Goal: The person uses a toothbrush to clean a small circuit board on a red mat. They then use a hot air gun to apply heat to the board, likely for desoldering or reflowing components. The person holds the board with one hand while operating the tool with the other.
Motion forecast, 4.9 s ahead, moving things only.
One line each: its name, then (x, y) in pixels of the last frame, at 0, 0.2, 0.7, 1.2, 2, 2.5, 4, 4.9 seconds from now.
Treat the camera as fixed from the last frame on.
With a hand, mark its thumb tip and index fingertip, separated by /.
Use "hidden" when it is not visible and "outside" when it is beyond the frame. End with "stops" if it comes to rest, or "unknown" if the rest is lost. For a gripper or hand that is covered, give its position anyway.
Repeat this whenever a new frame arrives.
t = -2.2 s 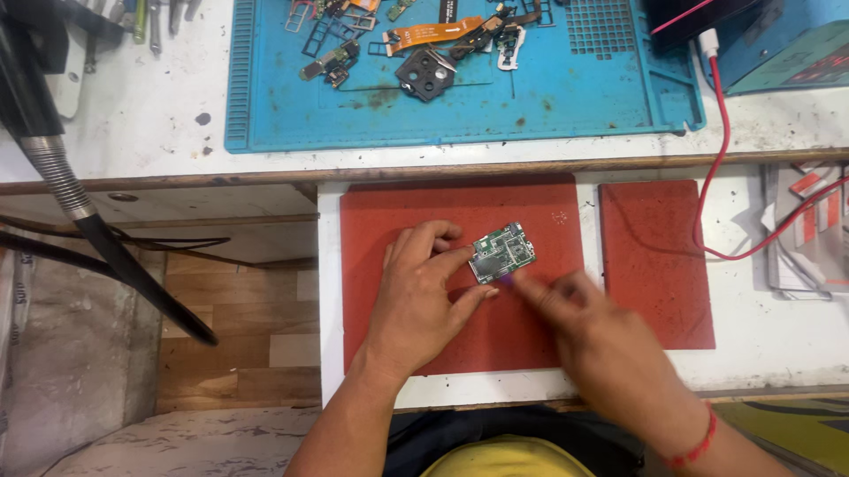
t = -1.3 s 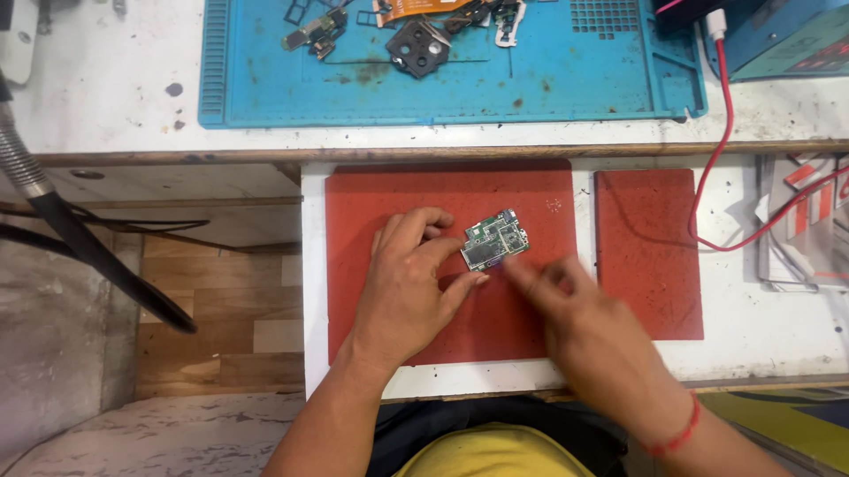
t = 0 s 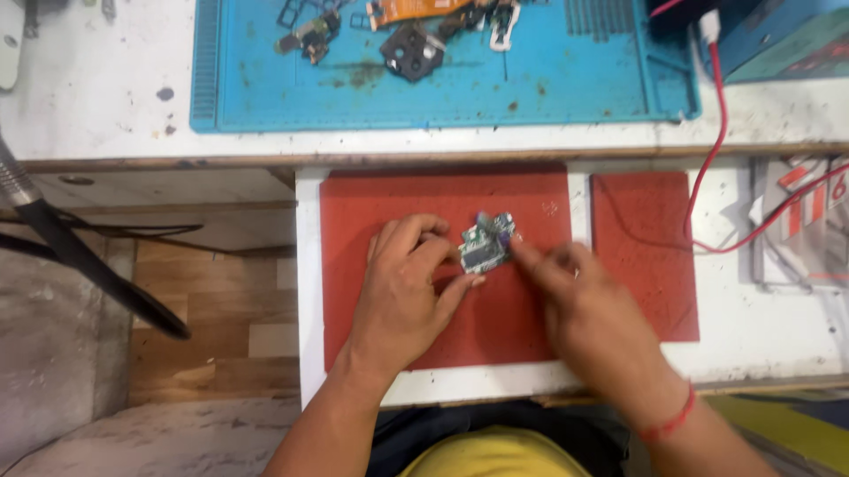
purple and green toothbrush: (507, 242) (486, 261) (507, 252) (490, 283) (489, 271) (509, 251) (490, 275) (494, 270)
left hand: (476, 284)/(457, 262) (475, 291)/(457, 245) stops
right hand: (549, 295)/(510, 243) (531, 306)/(487, 251) (556, 307)/(518, 254) (546, 324)/(500, 267) (557, 327)/(502, 271) (571, 301)/(516, 244) (549, 317)/(497, 263) (551, 310)/(497, 261)

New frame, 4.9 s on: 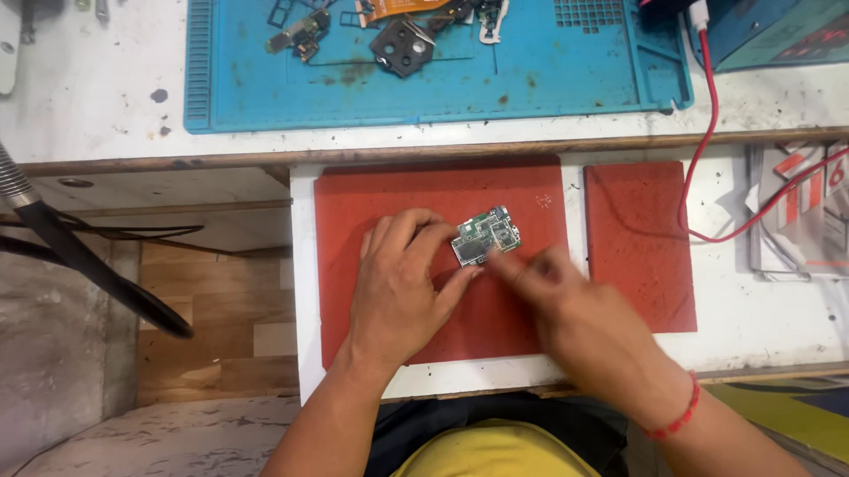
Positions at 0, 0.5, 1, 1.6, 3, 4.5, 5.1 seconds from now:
purple and green toothbrush: (488, 254) (481, 259) (509, 225) (486, 256) (508, 228) (495, 241) (498, 240)
left hand: (474, 270)/(456, 228) (475, 271)/(457, 223) (478, 275)/(457, 226) (475, 269)/(458, 225) (471, 272)/(454, 230) (545, 399)/(524, 364) (475, 267)/(459, 238)
right hand: (547, 294)/(491, 245) (546, 305)/(493, 248) (561, 283)/(518, 227) (551, 299)/(499, 244) (552, 284)/(518, 229) (521, 286)/(502, 248) (545, 286)/(509, 239)

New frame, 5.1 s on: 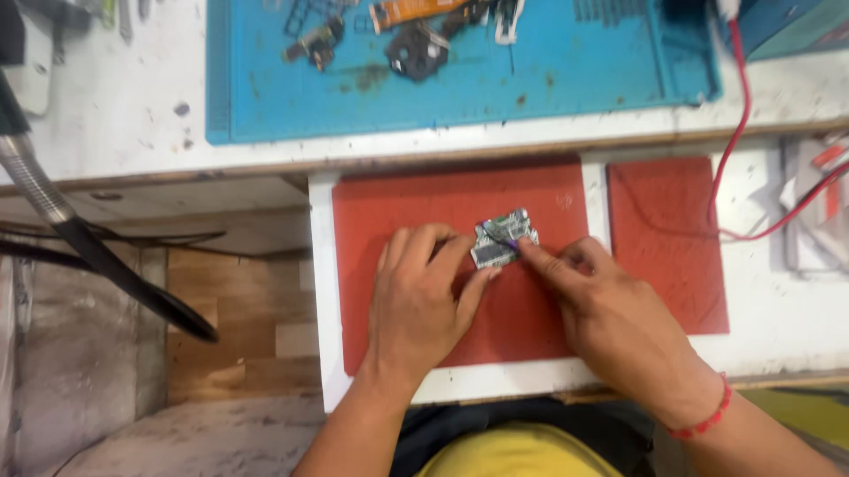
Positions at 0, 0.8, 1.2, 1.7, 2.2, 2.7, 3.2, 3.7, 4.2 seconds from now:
purple and green toothbrush: (513, 245) (517, 236) (520, 232) (509, 261) (506, 253) (512, 267) (501, 227) (524, 237) (538, 223)
small green circuit board: (504, 240) (501, 238) (502, 238) (510, 234) (507, 233) (501, 237) (512, 224) (514, 231) (518, 228)
right hand: (564, 291)/(525, 244) (575, 289)/(527, 236) (573, 291)/(526, 236) (567, 306)/(517, 254) (567, 308)/(516, 253) (573, 315)/(515, 248) (566, 301)/(517, 232) (568, 293)/(529, 239) (581, 281)/(542, 226)

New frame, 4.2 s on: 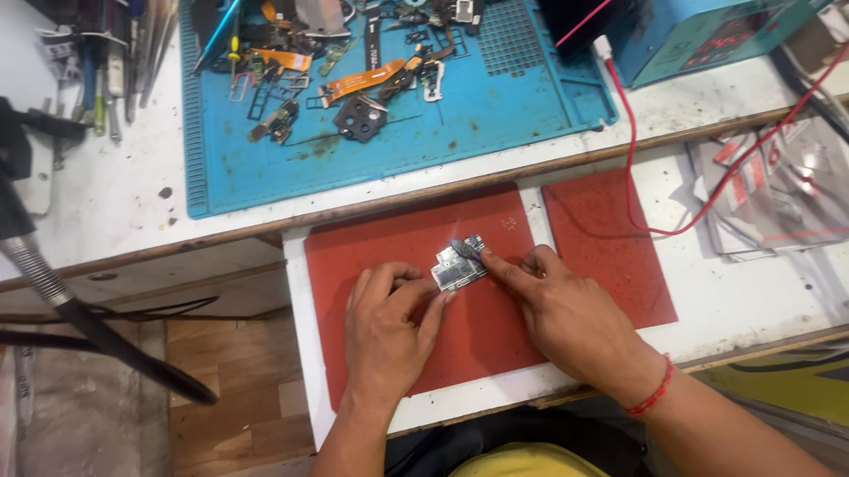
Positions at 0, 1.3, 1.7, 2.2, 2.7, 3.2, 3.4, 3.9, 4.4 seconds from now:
purple and green toothbrush: (478, 257) hidden (472, 261) (482, 256) (451, 338) (423, 308) (429, 291) (443, 318) (412, 296)
small green circuit board: (460, 264) (425, 288) (459, 269) (453, 267) (453, 267) (457, 265) (460, 276) stops
left hand: (448, 296)/(434, 285) (422, 301)/(402, 277) (443, 307)/(423, 278) (455, 320)/(427, 284) (436, 329)/(461, 360) (404, 346)/(417, 302) (417, 335)/(424, 290) (407, 364)/(429, 313) (419, 351)/(429, 307)
right hand: (522, 303)/(481, 259) (491, 346)/(451, 293) (524, 303)/(477, 251) (521, 304)/(483, 258) (488, 319)/(465, 262) (476, 287)/(459, 245) (473, 291)/(455, 244) (485, 294)/(462, 252) (486, 294)/(457, 249)

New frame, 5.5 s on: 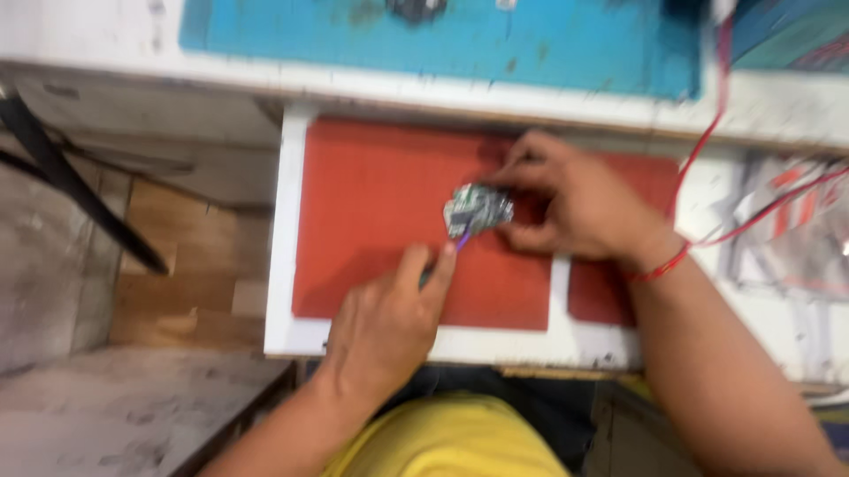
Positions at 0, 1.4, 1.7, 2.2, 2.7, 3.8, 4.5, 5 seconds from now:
purple and green toothbrush: (456, 246) (466, 230) (471, 243) (461, 254) (432, 256) (452, 219) (465, 259) (426, 224)
left hand: (419, 280)/(443, 245) (433, 281)/(449, 224) (423, 275)/(443, 227) (424, 274)/(442, 253) (406, 295)/(425, 248) (442, 275)/(446, 232) (431, 295)/(450, 254) (396, 283)/(414, 236)
right hand: (507, 236)/(489, 183) (503, 231)/(502, 177) (508, 231)/(508, 181) (514, 227)/(500, 173) (514, 226)/(499, 170) (506, 225)/(498, 172) stops

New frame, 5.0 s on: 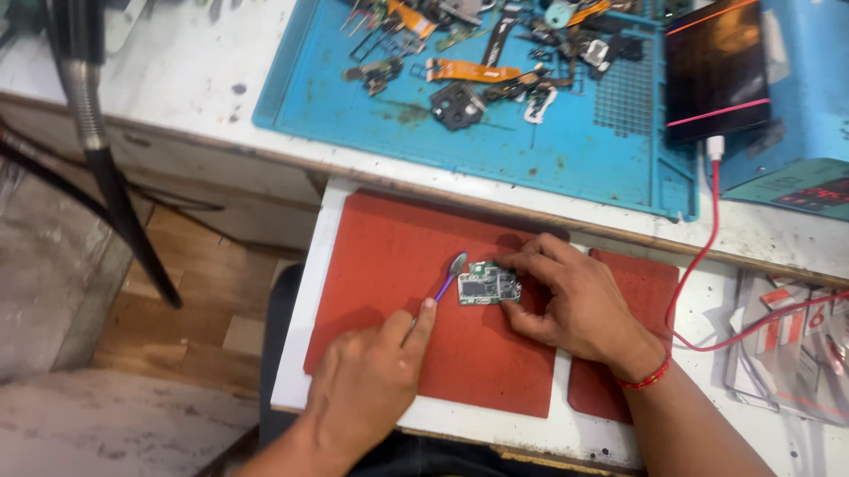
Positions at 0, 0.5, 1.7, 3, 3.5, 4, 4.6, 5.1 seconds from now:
purple and green toothbrush: (436, 298) (461, 311) (450, 330) (436, 307) (458, 297) (451, 303) (452, 304) (489, 352)
left hand: (401, 351)/(424, 308) (421, 353)/(442, 313) (437, 376)/(440, 339) (415, 371)/(431, 324) (436, 358)/(453, 316) (428, 340)/(445, 303) (438, 344)/(447, 308) (483, 345)/(488, 349)
right hand: (510, 307)/(502, 262) (509, 313)/(501, 268) (519, 306)/(509, 261) (513, 307)/(504, 263) (516, 314)/(505, 262) (518, 318)/(512, 270) (509, 312)/(521, 261) (484, 386)/(472, 358)

